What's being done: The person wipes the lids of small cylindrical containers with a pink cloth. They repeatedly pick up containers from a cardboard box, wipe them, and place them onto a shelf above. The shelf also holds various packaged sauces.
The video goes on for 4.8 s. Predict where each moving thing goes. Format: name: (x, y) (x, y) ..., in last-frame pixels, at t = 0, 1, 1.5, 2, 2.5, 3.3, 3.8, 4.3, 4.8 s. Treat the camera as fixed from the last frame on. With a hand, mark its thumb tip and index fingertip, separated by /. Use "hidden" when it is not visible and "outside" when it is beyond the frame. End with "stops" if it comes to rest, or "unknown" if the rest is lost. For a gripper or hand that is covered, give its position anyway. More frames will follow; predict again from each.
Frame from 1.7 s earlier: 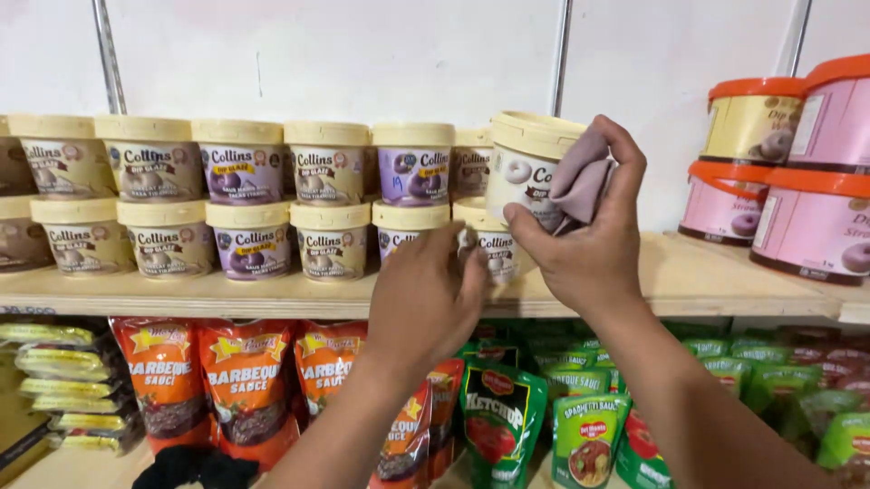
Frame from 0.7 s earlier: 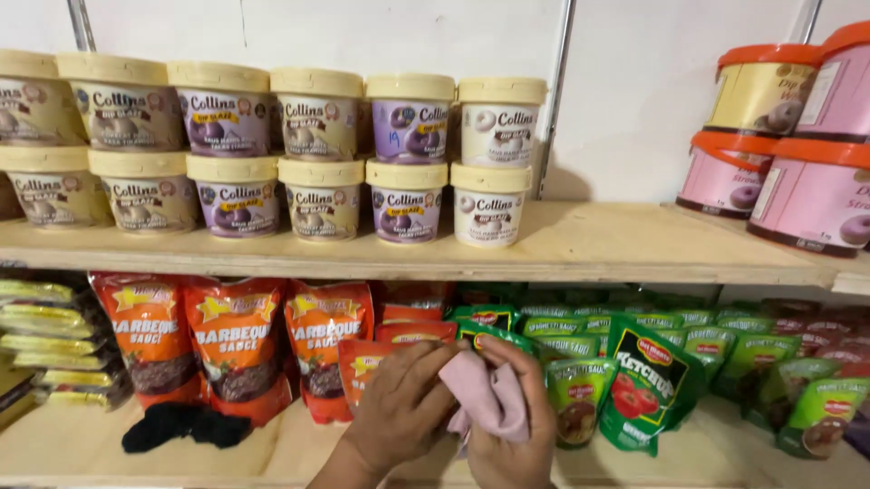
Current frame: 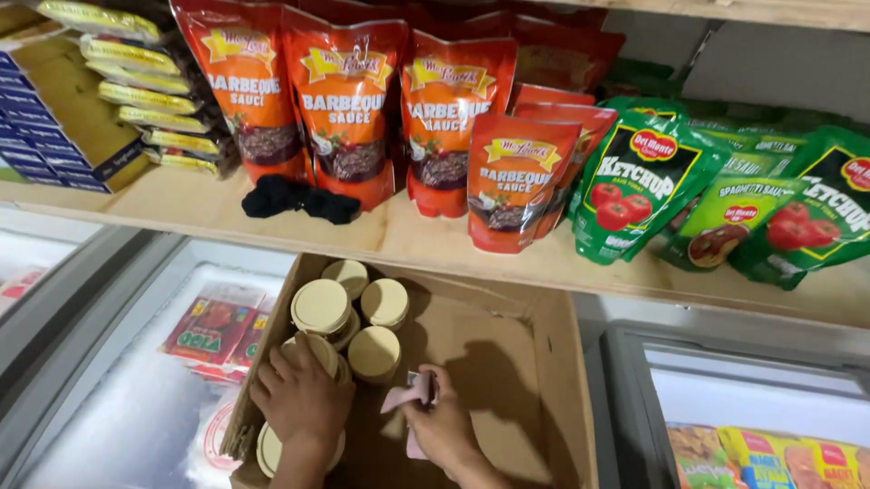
pink cloth: (411, 401) (493, 388) (455, 423) (453, 415) (467, 418) (469, 382) (483, 392) (457, 403) (484, 366)
brown-label Collins tub with cream lid: (311, 359) (464, 411) (462, 390) stops
small Collins tub with cream lid: (374, 355) (374, 355) (374, 355) (379, 359) (400, 358) (435, 359) (459, 361) hidden hidden
left hand: (344, 376)/(303, 329) (471, 426)/(454, 362) (445, 372)/(445, 371) (397, 383)/(362, 332) (416, 385)/(380, 332) (467, 363)/(460, 334) (459, 376)/(464, 374) (441, 329)/(439, 328) (496, 390)/(471, 326)
right hand: (403, 394)/(416, 374) (507, 375)/(506, 362) (467, 414)/(466, 390) (482, 397)/(473, 411) (492, 384)/(493, 390) (488, 370)/(482, 333) (497, 367)/(488, 369) (486, 347)/(489, 324) (501, 399)/(500, 378)

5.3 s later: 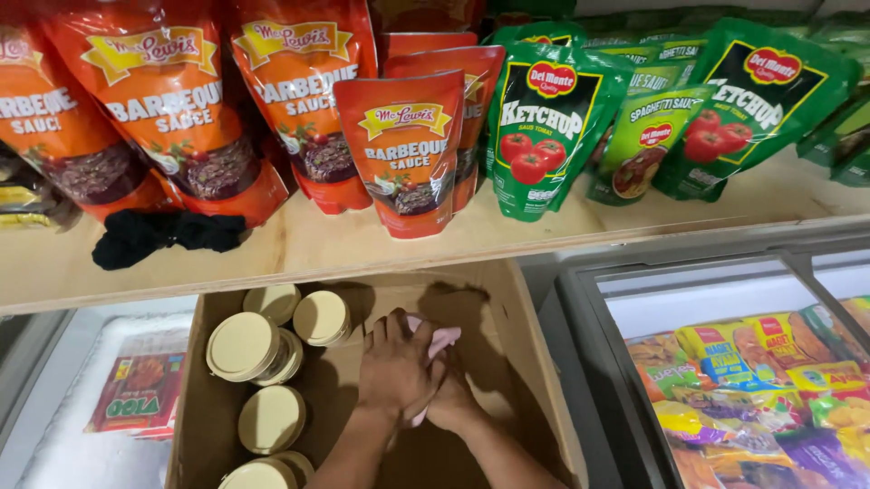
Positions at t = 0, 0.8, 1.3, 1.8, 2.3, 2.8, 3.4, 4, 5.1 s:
pink cloth: (435, 342) (430, 334) (434, 309) (457, 315) (423, 303) (463, 312) (410, 299) (449, 328) outside
small Collins tub with cream lid: hidden hidden (446, 348) (464, 349) (445, 334) (439, 347) (432, 364) (452, 358) outside
left hand: (441, 362)/(431, 327) (428, 303)/(416, 294) (425, 284)/(378, 266) (457, 315)/(439, 289) (411, 305)/(408, 330) (470, 322)/(453, 293) (424, 301)/(403, 290) (443, 331)/(446, 323) outside
right hand: (398, 386)/(409, 355) (420, 361)/(444, 315) (411, 371)/(460, 314) (431, 354)/(471, 317) (413, 364)/(461, 316) (440, 345)/(454, 321) (398, 394)/(439, 335) (438, 363)/(452, 336) outside

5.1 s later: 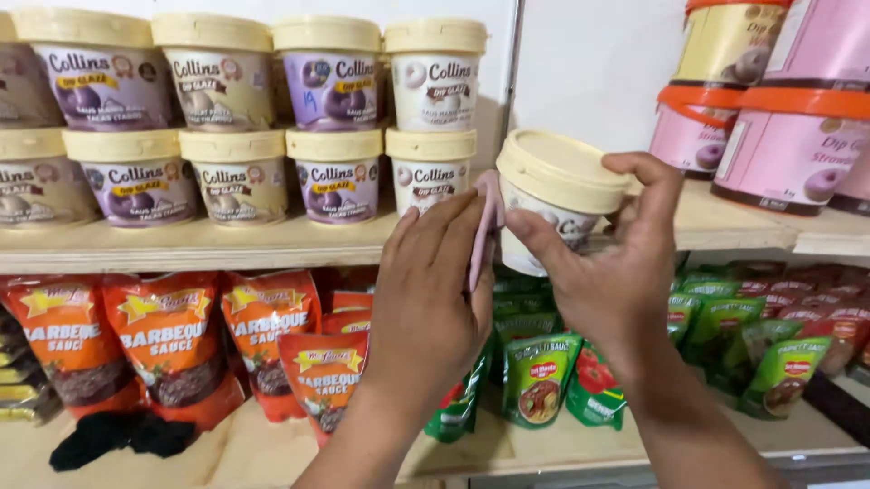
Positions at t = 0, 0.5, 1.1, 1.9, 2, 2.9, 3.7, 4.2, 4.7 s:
pink cloth: (485, 224) (493, 218) (492, 219) (492, 217) (493, 216) (451, 361) outside outside outside
small Collins tub with cream lid: (555, 200) (529, 159) (493, 140) (498, 139) (500, 138) (477, 164) hidden hidden hidden
left hand: (487, 256)/(481, 195) (499, 229)/(493, 205) (499, 227)/(496, 203) (501, 229)/(490, 197) (501, 230)/(490, 197) (454, 398)/(460, 347) outside outside outside
right hand: (520, 210)/(611, 161) (523, 158)/(551, 122) (480, 122)/(488, 120) (519, 128)/(512, 110) (504, 147)/(501, 112) (474, 339)/(474, 307) outside outside outside

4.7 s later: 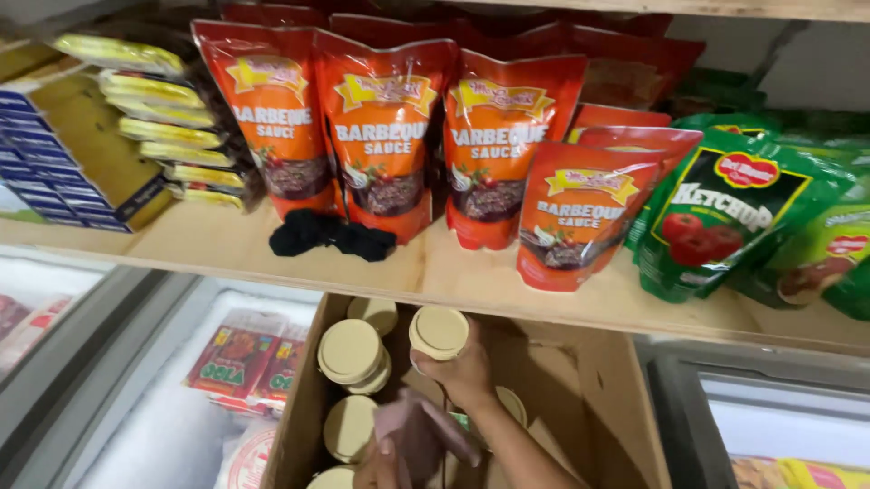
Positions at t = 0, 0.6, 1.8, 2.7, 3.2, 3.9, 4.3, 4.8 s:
pink cloth: (419, 432) (450, 360) (543, 398) (677, 380) (660, 382) (685, 377) (633, 374) (632, 365)
small Collins tub with cream lid: (440, 336) (470, 361) hidden hidden hidden (730, 433) (701, 442) (661, 419)
left hand: (384, 461)/(388, 451) (484, 372)/(472, 339) (527, 358)/(513, 324) (674, 354)/(664, 337) (656, 343)/(625, 336) (692, 395)/(631, 364) (596, 363)/(535, 341) (617, 343)/(600, 343)
right hand: (417, 357)/(457, 320) (470, 402)/(501, 365) (501, 400)/(514, 363) (564, 409)/(604, 353) (597, 392)/(630, 365) (634, 402)/(692, 372) (597, 421)/(659, 367) (577, 415)/(639, 360)

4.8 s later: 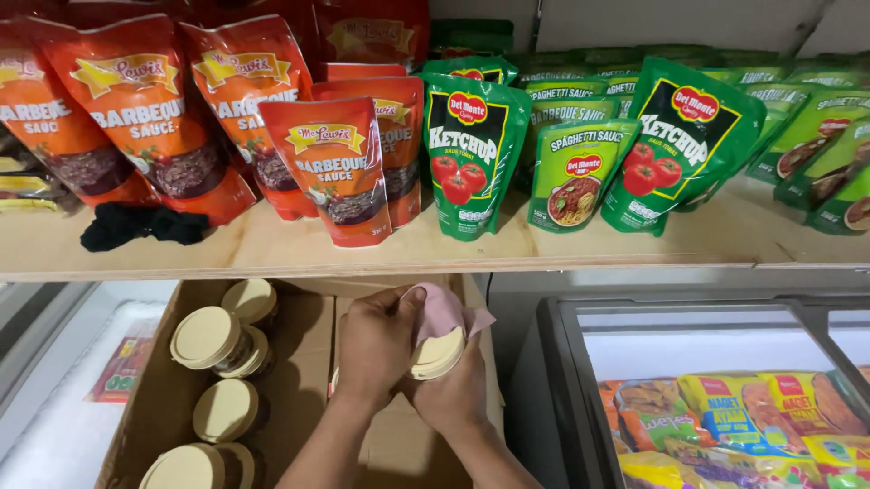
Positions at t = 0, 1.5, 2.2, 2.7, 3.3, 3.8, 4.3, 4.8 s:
pink cloth: (443, 312) (436, 311) (345, 294) (455, 306) outside outside outside outside
small Collins tub with cream lid: (436, 352) (445, 336) (460, 323) (538, 258) outside outside outside outside
left hand: (420, 295)/(420, 298) (420, 303)/(430, 306) (308, 282)/(339, 280) (433, 299)/(447, 266) outside outside outside outside
right hand: (391, 364)/(451, 308) (418, 334)/(450, 302) (418, 339)/(474, 310) (475, 274)/(561, 225) outside outside outside outside

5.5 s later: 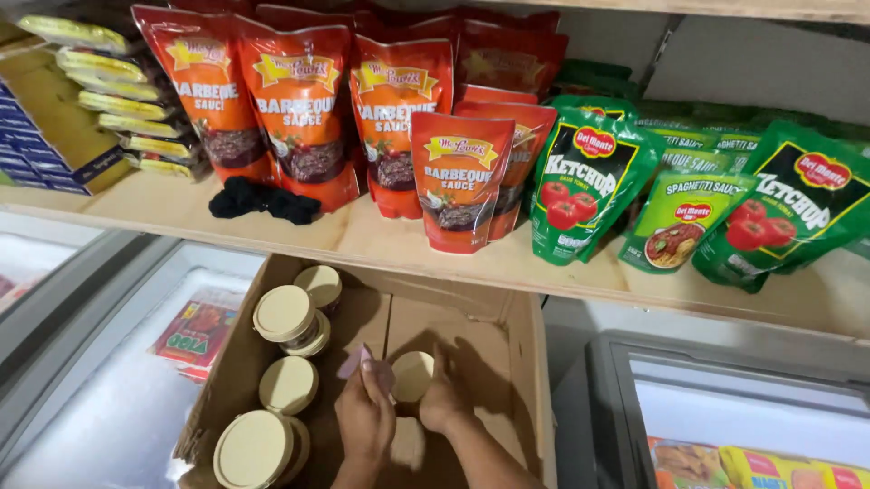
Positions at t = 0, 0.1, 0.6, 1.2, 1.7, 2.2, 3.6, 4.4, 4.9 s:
pink cloth: (367, 369) (384, 360) (413, 377) (496, 317) (542, 394) (599, 380) (556, 416) (517, 284) (706, 106)
brown-label Collins tub with cream lid: (412, 378) (416, 389) (426, 393) (497, 345) (530, 376) (566, 408) (536, 392) (851, 159) outside
left hand: (370, 363)/(386, 378) (401, 377)/(391, 355) (421, 384)/(415, 376) (506, 343)/(505, 311) (548, 395)/(528, 332) (611, 364)/(582, 341) (582, 390)/(552, 346) (514, 221)/(531, 230) (677, 74)/outside
right hand: (401, 416)/(439, 355) (403, 394)/(428, 351) (410, 393)/(429, 370) (480, 362)/(504, 340) (497, 412)/(518, 363) (524, 394)/(561, 359) (501, 425)/(557, 369) (762, 195)/outside outside

